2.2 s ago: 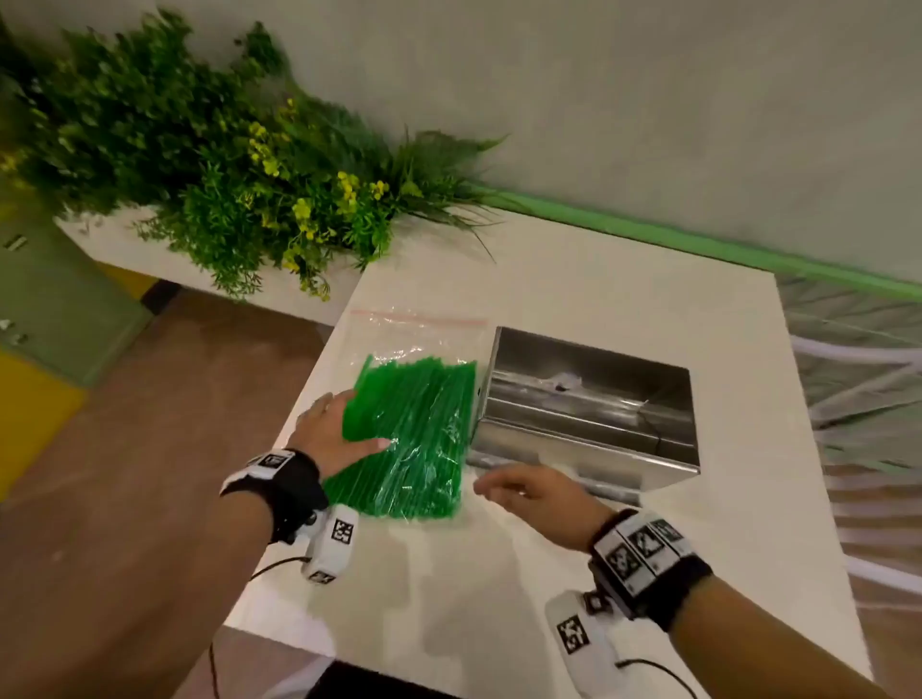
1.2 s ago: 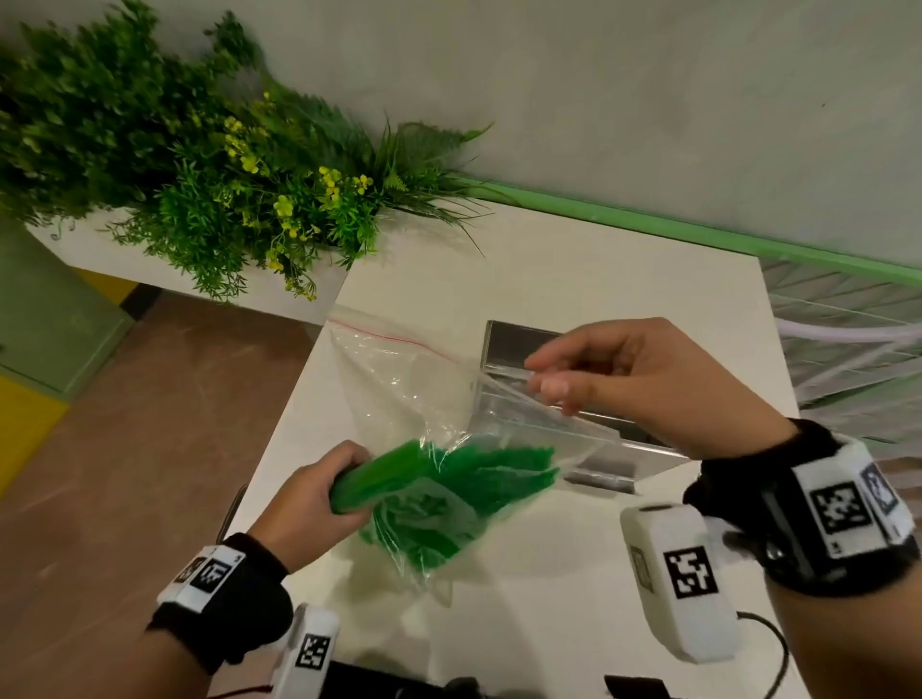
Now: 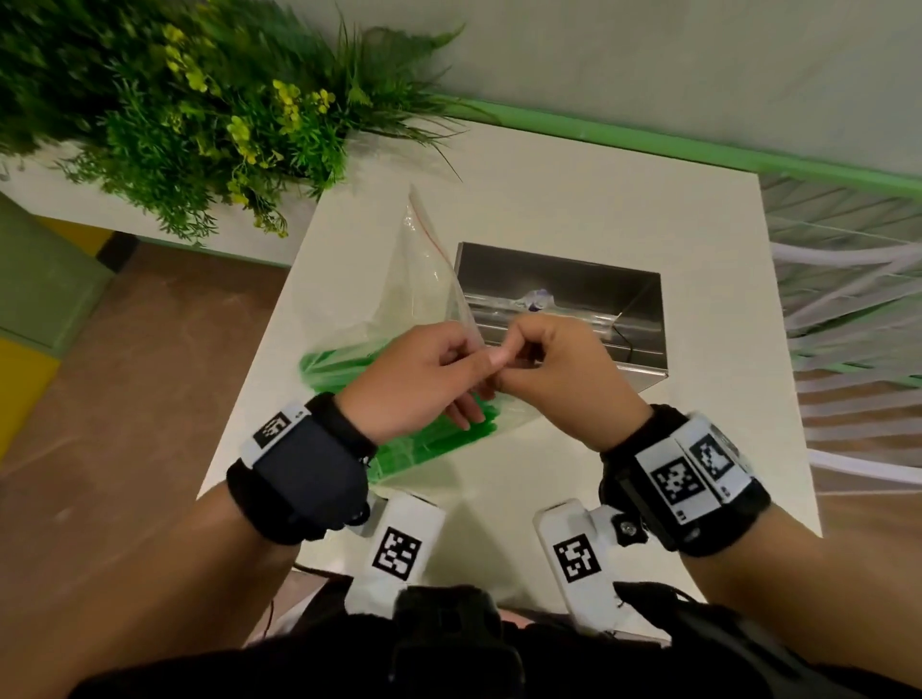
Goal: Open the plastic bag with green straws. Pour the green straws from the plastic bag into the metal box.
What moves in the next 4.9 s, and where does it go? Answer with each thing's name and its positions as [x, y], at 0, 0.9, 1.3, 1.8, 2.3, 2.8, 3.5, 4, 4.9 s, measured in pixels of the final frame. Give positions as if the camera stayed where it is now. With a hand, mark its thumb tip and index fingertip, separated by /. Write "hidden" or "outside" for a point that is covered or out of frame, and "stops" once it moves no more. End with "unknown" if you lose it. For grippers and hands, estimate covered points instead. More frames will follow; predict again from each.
clear plastic zip bag: [411, 324] [411, 314] [412, 305] [420, 309] [418, 308] [426, 314] [426, 304] [434, 296] [446, 339]
bunch of green straws: [403, 440] [402, 435] [412, 425] [413, 424] [412, 420] [413, 433] [421, 430] [413, 424] [424, 395]
left hand: [500, 352]/[482, 376] [463, 338]/[472, 365] [472, 346]/[452, 344] [483, 359]/[479, 350] [459, 346]/[467, 349] [474, 355]/[484, 361] [462, 356]/[468, 362] [506, 334]/[463, 365] [386, 304]/[371, 300]
right hand: [483, 376]/[502, 375] [483, 363]/[483, 368] [493, 365]/[498, 374] [462, 385]/[488, 380] [497, 356]/[509, 356] [497, 368]/[508, 358] [493, 341]/[491, 351] [478, 351]/[480, 360] [563, 335]/[531, 305]

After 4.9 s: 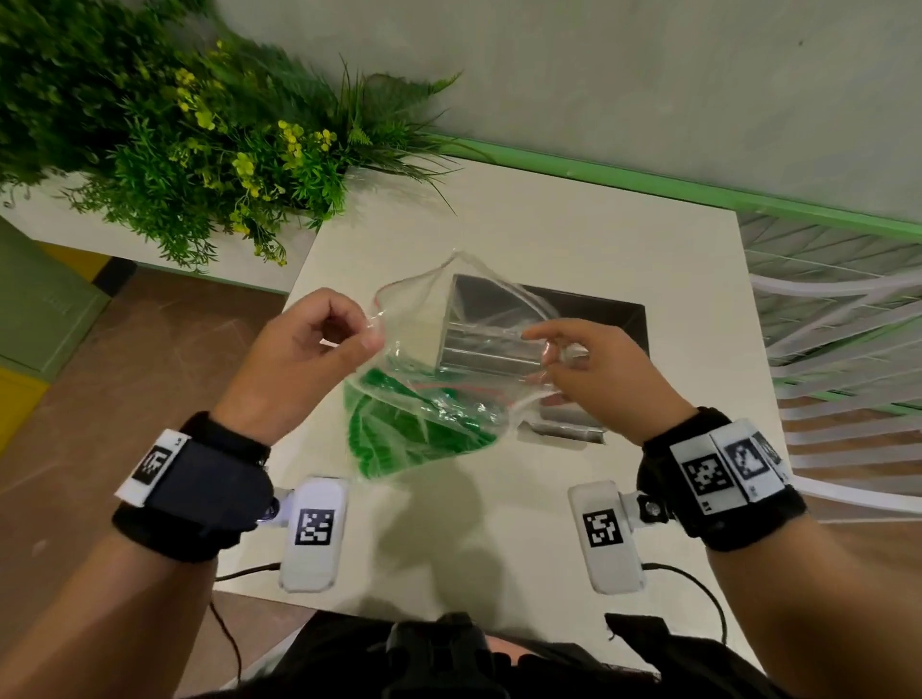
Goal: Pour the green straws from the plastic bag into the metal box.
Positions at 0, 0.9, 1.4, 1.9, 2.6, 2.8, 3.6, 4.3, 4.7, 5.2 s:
clear plastic zip bag: [439, 368] [462, 362] [486, 314] [482, 337] [474, 348] [476, 317] [488, 310] [515, 313] [482, 296] [467, 309]
bunch of green straws: [418, 422] [420, 405] [454, 323] [444, 341] [449, 351] [459, 316] [480, 312] [512, 322] [504, 320] [512, 325]
left hand: [383, 335]/[368, 330] [412, 376]/[426, 333] [417, 294]/[435, 270] [356, 313]/[380, 295] [365, 314]/[380, 290] [368, 261]/[398, 259] [372, 239]/[380, 239] [406, 257]/[419, 250] [367, 247]/[367, 235] [407, 254]/[404, 264]
right hand: [552, 364]/[521, 336] [465, 415]/[463, 373] [515, 329]/[485, 325] [486, 351]/[450, 345] [489, 353]/[447, 350] [514, 313]/[460, 308] [500, 318]/[443, 344] [468, 332]/[449, 338] [447, 321]/[436, 336] [434, 324]/[418, 345]

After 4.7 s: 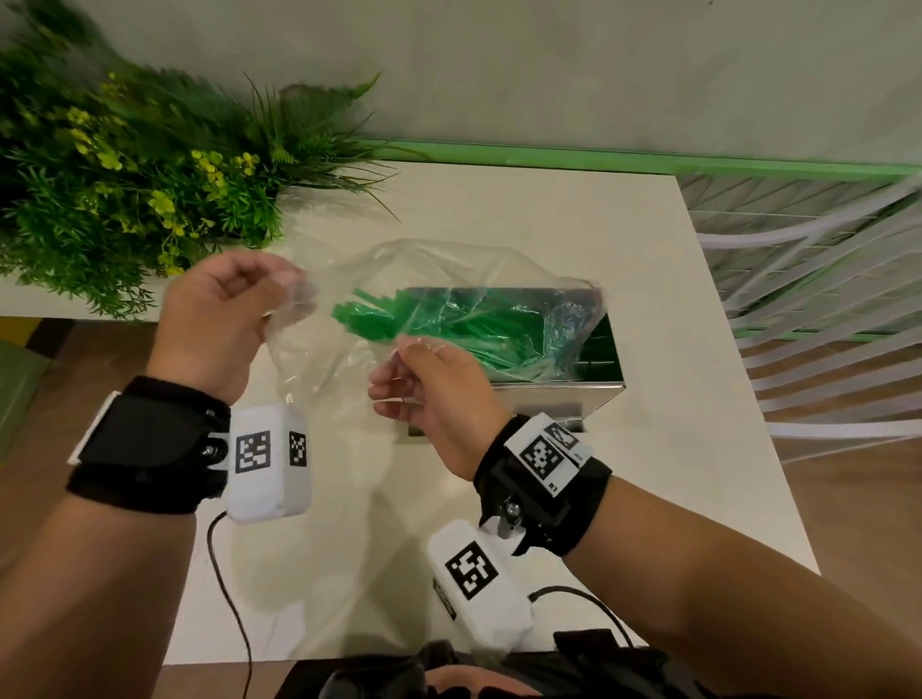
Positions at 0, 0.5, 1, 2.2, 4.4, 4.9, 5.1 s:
clear plastic zip bag: [432, 314] [416, 333] [366, 322] [270, 248] [255, 277] [317, 279] [340, 280]
bunch of green straws: [461, 331] [470, 336] [468, 338] [475, 340] [427, 343] [431, 334] [447, 338]
left hand: [300, 281]/[297, 271] [343, 285]/[345, 293] [329, 333]/[319, 294] [164, 276]/[200, 253] [211, 276]/[244, 265] unknown
right hand: [400, 346]/[390, 365] [386, 353]/[371, 380] [384, 369]/[369, 391] [566, 407]/[558, 399] [440, 377]/[427, 317] [421, 367]/[424, 312] [459, 355]/[452, 280]

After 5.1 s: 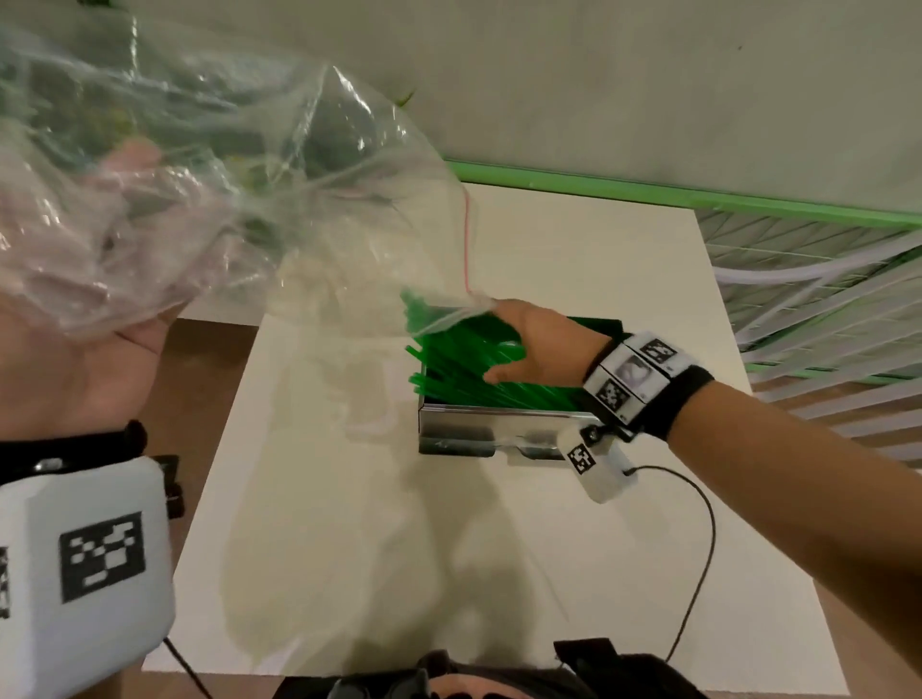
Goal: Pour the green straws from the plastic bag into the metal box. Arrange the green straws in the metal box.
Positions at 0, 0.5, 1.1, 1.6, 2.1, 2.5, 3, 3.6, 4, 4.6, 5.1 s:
clear plastic zip bag: [393, 311] [441, 315] [384, 397] [364, 473] [293, 506] [327, 552] [341, 450] [396, 379] stops
bunch of green straws: [468, 360] [480, 362] [480, 362] [480, 362] [480, 362] [480, 362] [480, 362] [466, 362] [480, 358] [488, 366] [468, 366]
right hand: [480, 379]/[476, 302] [493, 292]/[493, 282] [424, 387]/[438, 342] [450, 389]/[407, 396] [421, 415]/[462, 339] [374, 489]/[360, 471] [522, 417]/[508, 398] [483, 401]/[463, 354] [490, 368]/[469, 347] [517, 382]/[495, 330] [480, 385]/[466, 359]

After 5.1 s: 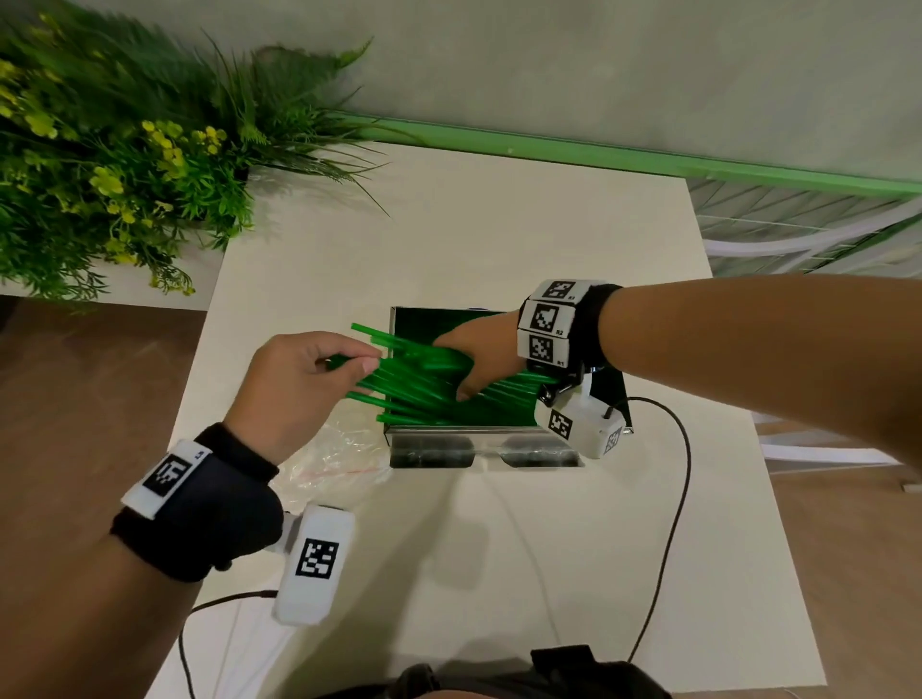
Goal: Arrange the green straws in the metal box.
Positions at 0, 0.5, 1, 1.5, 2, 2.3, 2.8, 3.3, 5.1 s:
bunch of green straws: [439, 380] [461, 381] [454, 386] [446, 374] [445, 378] [455, 380] [472, 385] [484, 387] hidden
left hand: [372, 361]/[383, 352] [388, 369]/[404, 352] [397, 413]/[398, 414] [356, 360]/[354, 315] [358, 355]/[369, 323] [385, 378]/[411, 340] [396, 376]/[412, 350] [412, 401]/[420, 398] unknown
right hand: [455, 398]/[439, 364] [471, 362]/[439, 331] [469, 426]/[441, 352] [463, 398]/[441, 368] [470, 408]/[449, 380] [483, 414]/[452, 358] [482, 374]/[461, 331] [501, 372]/[500, 355] unknown

